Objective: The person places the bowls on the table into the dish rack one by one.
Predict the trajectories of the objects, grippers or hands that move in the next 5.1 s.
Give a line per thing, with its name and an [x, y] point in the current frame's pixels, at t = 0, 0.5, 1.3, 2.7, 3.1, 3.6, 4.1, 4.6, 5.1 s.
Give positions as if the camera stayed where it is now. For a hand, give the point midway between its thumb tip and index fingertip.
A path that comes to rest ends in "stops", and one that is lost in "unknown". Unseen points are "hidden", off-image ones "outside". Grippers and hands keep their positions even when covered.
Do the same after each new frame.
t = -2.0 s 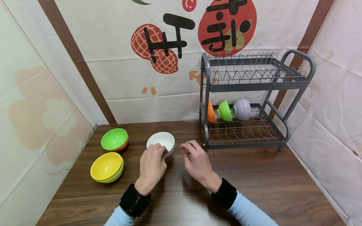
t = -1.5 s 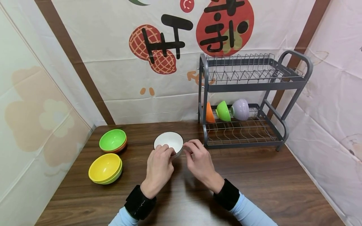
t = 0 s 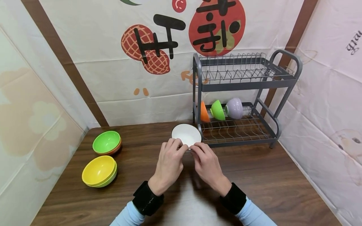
white bowl with dark rim: [187, 136] [199, 134] [226, 121] [254, 104] [249, 107] stops
left hand: [174, 152] [183, 147] [197, 138] [195, 141] [194, 141] [194, 141] [195, 141] [193, 143] [180, 152]
right hand: [183, 150] [193, 147] [225, 130] [252, 105] [247, 106] [246, 107] [247, 109] [249, 106] [218, 127]

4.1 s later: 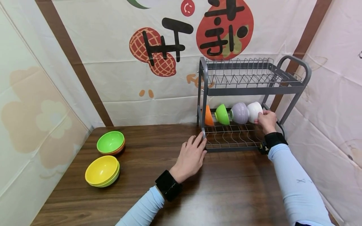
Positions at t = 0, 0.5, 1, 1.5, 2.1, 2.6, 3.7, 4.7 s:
yellow bowl: [102, 170] [102, 170] [102, 170] [102, 170] [102, 170] [101, 167] [108, 157] [142, 153]
left hand: [199, 145] [197, 147] [184, 155] [180, 154] [126, 160] [109, 172] [111, 163] [143, 162]
right hand: [252, 113] [255, 110] [223, 131] [205, 142] [164, 156] [146, 167] [148, 165] [158, 156]

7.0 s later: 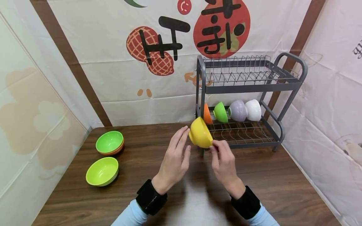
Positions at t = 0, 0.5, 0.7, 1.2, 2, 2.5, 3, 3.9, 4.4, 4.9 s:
yellow bowl: [201, 133] [217, 124] [214, 125] [211, 129] stops
left hand: [183, 138] [193, 143] [194, 145] [195, 147] [195, 147] [195, 148] [185, 153] [149, 158] [114, 175] [106, 176]
right hand: [203, 145] [215, 131] [213, 129] [209, 129] [207, 132] [207, 133] [194, 141] [171, 154] [152, 167] [148, 171]

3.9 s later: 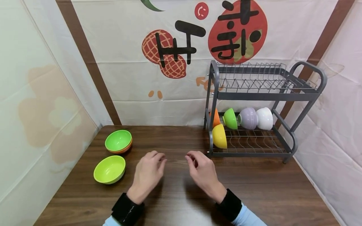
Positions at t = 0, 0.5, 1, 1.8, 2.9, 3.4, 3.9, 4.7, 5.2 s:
large lime-green bowl: [110, 170] [110, 170] [110, 168] [114, 165] [139, 159] [150, 156] [161, 154] [171, 152] [177, 150]
left hand: [157, 158] [122, 172] [114, 173] [113, 172] [137, 170] [146, 168] [157, 165] [164, 164] [171, 162]
right hand: [179, 157] [160, 168] [156, 171] [157, 169] [165, 163] [167, 160] [168, 157] [172, 161] [177, 161]

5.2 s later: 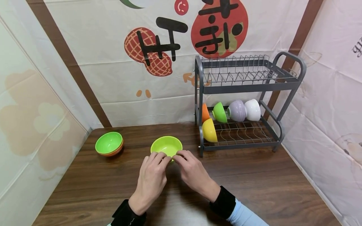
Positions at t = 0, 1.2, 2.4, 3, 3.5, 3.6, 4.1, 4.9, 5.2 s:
large lime-green bowl: [166, 148] [197, 135] [228, 123] [226, 127] stops
left hand: [161, 161] [179, 139] [195, 143] [195, 143] [195, 143] [195, 143] [190, 147] [165, 147] [129, 139]
right hand: [167, 160] [199, 144] [228, 126] [225, 129] [225, 131] [224, 131] [224, 131] [183, 146] [166, 149]

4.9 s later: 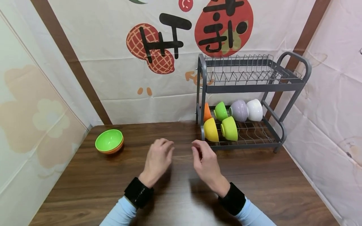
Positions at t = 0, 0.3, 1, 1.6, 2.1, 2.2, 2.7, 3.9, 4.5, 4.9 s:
bright green bowl: [109, 141] [109, 141] [109, 139] [107, 142] [106, 140] [107, 139] [123, 142] [153, 139] [162, 139] [171, 137]
left hand: [166, 146] [130, 137] [111, 147] [106, 147] [106, 148] [107, 148] [122, 152] [150, 152] [156, 152] [164, 150]
right hand: [185, 145] [168, 149] [140, 157] [136, 162] [142, 159] [143, 156] [146, 153] [163, 146] [171, 145] [174, 147]

